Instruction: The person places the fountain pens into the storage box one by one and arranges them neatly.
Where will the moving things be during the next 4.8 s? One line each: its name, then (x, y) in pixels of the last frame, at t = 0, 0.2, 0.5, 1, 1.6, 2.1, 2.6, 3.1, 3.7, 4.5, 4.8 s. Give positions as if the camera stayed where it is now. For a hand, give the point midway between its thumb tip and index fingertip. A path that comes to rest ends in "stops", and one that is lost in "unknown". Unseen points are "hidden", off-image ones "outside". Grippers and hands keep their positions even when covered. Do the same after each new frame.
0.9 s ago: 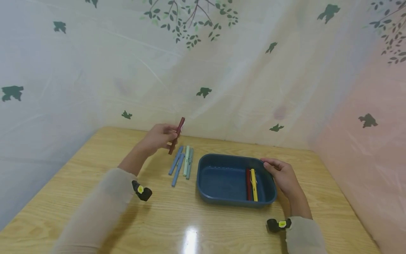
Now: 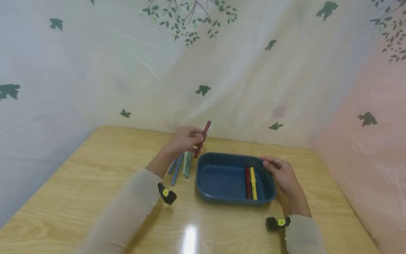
red fountain pen: (203, 139) (208, 141) (216, 143) (226, 151) (238, 165) (241, 178) (239, 181) (240, 181) (242, 181) stops
left hand: (205, 137) (210, 138) (218, 142) (229, 148) (240, 162) (243, 172) (241, 176) (240, 176) (242, 176) stops

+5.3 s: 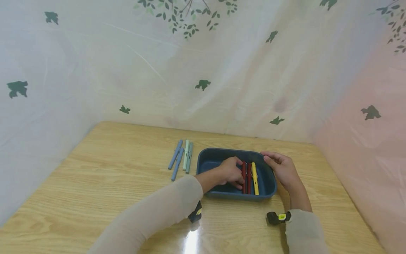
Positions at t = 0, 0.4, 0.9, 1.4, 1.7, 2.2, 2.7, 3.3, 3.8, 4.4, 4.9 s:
left hand: (244, 174) (243, 173) (238, 163) (221, 148) (205, 144) (183, 146) (175, 151) (175, 155) (167, 155) (174, 150) (172, 150)

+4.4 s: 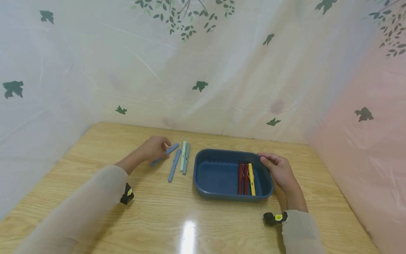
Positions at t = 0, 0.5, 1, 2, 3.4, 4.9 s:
blue fountain pen: (166, 153) (165, 153) (165, 150) (166, 141) (194, 134) (227, 157)
left hand: (170, 151) (169, 151) (168, 149) (170, 135) (198, 131) (231, 151)

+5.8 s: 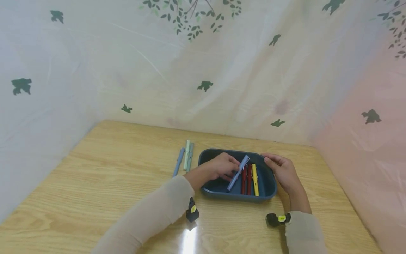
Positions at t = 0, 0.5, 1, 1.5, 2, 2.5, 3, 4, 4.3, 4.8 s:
left hand: (242, 169) (239, 174) (238, 175) (238, 174) (239, 176) (239, 175) (239, 175) (215, 151) (204, 149) (186, 151)

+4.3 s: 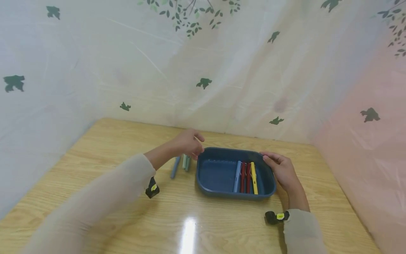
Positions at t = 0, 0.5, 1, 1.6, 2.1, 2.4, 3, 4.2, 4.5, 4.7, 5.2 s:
blue fountain pen: (176, 166) (176, 166) (178, 163) (175, 163) (173, 162) (170, 159) (170, 159) (173, 144) (180, 141) (185, 139) (198, 138)
left hand: (203, 146) (185, 149) (181, 156) (179, 158) (176, 157) (174, 153) (174, 152) (176, 135) (182, 133) (188, 132) (202, 132)

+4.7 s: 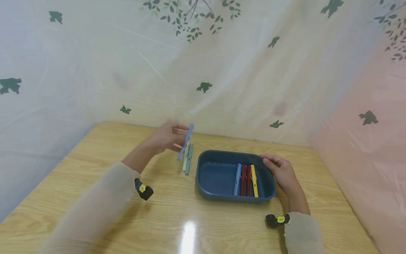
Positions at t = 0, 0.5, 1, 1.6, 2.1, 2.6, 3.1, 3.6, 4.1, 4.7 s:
blue fountain pen: (186, 142) (199, 142) (212, 147) (223, 158) (231, 169) (230, 175) (230, 177) stops
left hand: (188, 134) (202, 135) (214, 140) (227, 150) (234, 161) (233, 169) (233, 172) stops

